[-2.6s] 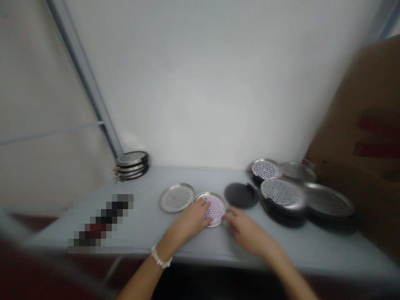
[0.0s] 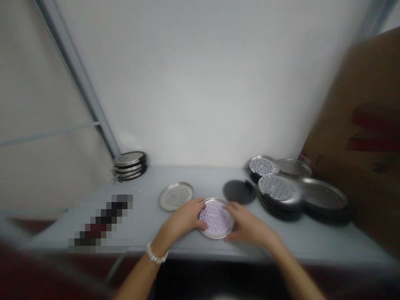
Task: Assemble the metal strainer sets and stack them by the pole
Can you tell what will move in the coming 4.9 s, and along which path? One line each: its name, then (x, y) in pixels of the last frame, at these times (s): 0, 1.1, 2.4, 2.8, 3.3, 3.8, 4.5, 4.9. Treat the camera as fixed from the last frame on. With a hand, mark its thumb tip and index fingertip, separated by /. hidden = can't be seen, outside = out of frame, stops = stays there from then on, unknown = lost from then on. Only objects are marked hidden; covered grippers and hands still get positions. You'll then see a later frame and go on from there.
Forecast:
perforated steel strainer lid: (176, 196) (176, 196) (176, 196) (176, 196) (176, 196) (176, 194) (180, 188) (184, 184)
right hand: (229, 242)/(221, 209) (224, 243)/(223, 212) (224, 241)/(223, 210) (222, 243)/(220, 206) (220, 245)/(219, 211) stops

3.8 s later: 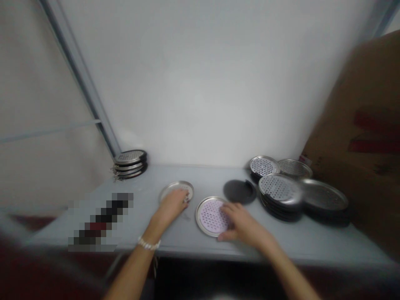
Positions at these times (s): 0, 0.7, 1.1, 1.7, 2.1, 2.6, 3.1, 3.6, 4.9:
metal dish with purple perforated insert: (214, 217) (214, 216) (215, 216) (213, 222) stops
perforated steel strainer lid: (177, 193) (180, 187) (184, 182) (210, 188) (214, 193) (217, 205) (216, 213) stops
left hand: (185, 205)/(189, 199) (186, 193)/(187, 197) (184, 183)/(184, 186) (196, 180)/(194, 184) (200, 182)/(199, 188) (202, 191)/(203, 193) (200, 198)/(200, 203) (201, 200)/(200, 204) (203, 232)/(210, 202)
right hand: (219, 243)/(219, 210) (218, 241)/(219, 212) (218, 241)/(219, 212) (221, 222)/(228, 185) (225, 216)/(234, 181) (227, 230)/(231, 191) (224, 240)/(226, 198) (223, 242)/(227, 202) (223, 236)/(222, 201)

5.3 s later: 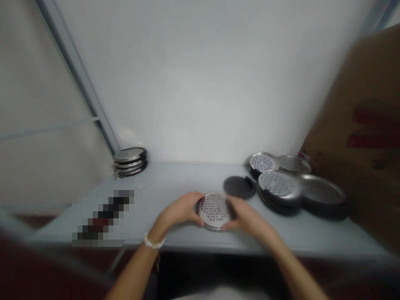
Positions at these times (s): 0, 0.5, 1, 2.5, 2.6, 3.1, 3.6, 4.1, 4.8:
left hand: (204, 228)/(211, 198) (202, 228)/(209, 200) (203, 226)/(208, 203) (195, 215)/(200, 209) (197, 216)/(202, 206) (204, 229)/(211, 201) (202, 228)/(212, 201) (205, 229)/(210, 191) (205, 225)/(209, 187)
right hand: (223, 231)/(222, 197) (223, 232)/(223, 206) (223, 232)/(222, 206) (231, 225)/(225, 199) (231, 225)/(226, 197) (226, 229)/(222, 197) (226, 229)/(222, 202) (227, 226)/(223, 195) (225, 227)/(221, 197)

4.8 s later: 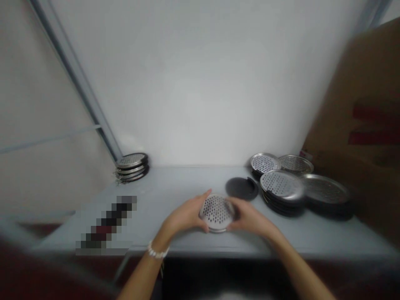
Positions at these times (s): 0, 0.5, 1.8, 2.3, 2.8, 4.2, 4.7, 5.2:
metal dish with purple perforated insert: (217, 220) (216, 220) (201, 199) (216, 206) (222, 208) (224, 208) (223, 206) (225, 199)
perforated steel strainer lid: (217, 212) (216, 214) (201, 195) (216, 201) (221, 203) (224, 204) (223, 202) (226, 195)
black round plastic base: (242, 189) (242, 189) (231, 196) (234, 197) (238, 205) (238, 210) (238, 209) (240, 204)
left hand: (208, 229)/(211, 190) (204, 202)/(205, 183) (192, 185)/(189, 195) (202, 193)/(200, 191) (210, 218)/(216, 199) (219, 220)/(220, 200) (220, 223)/(221, 194) (214, 209)/(214, 184)
right hand: (228, 230)/(223, 200) (228, 210)/(225, 198) (234, 200)/(237, 208) (236, 201)/(235, 191) (243, 200)/(238, 196) (241, 201)/(238, 199) (239, 199)/(237, 197) (243, 191)/(240, 187)

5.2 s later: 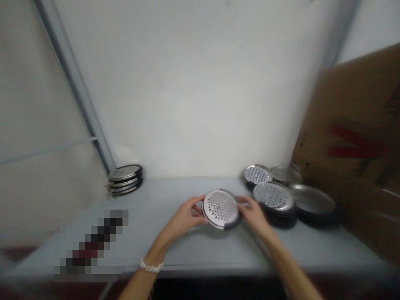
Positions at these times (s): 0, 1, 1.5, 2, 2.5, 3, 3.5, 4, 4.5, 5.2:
metal dish with purple perforated insert: (220, 212) (216, 220) (221, 239) stops
black round plastic base: (234, 217) (220, 213) (222, 227) stops
left hand: (209, 223)/(209, 197) (205, 202)/(208, 225) (207, 215)/(202, 230) (168, 230)/(175, 222) (163, 229)/(168, 228) (165, 228)/(168, 229) (170, 225)/(174, 224) (181, 222)/(183, 219) (180, 227)/(182, 227) (180, 230)/(183, 232)
right hand: (238, 204)/(235, 199) (232, 204)/(229, 203) (230, 213)/(227, 206) (230, 234)/(230, 207) (230, 218)/(231, 200) (231, 211)/(230, 201) (231, 211)/(229, 204) (230, 212)/(229, 206) stops

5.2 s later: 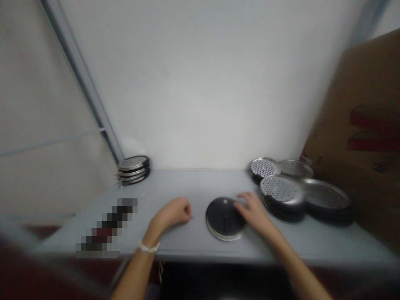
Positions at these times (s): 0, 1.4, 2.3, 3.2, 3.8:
small metal pin: (191, 219) hidden (212, 203) (224, 205) (224, 204)
left hand: (186, 219)/(189, 221) (187, 220)/(192, 218) (214, 204)/(213, 205) (222, 205)/(221, 204) (223, 205)/(226, 208)
right hand: (237, 203)/(235, 199) (235, 204)/(234, 199) (219, 209)/(218, 205) (223, 207)/(228, 206) (219, 211)/(222, 214)

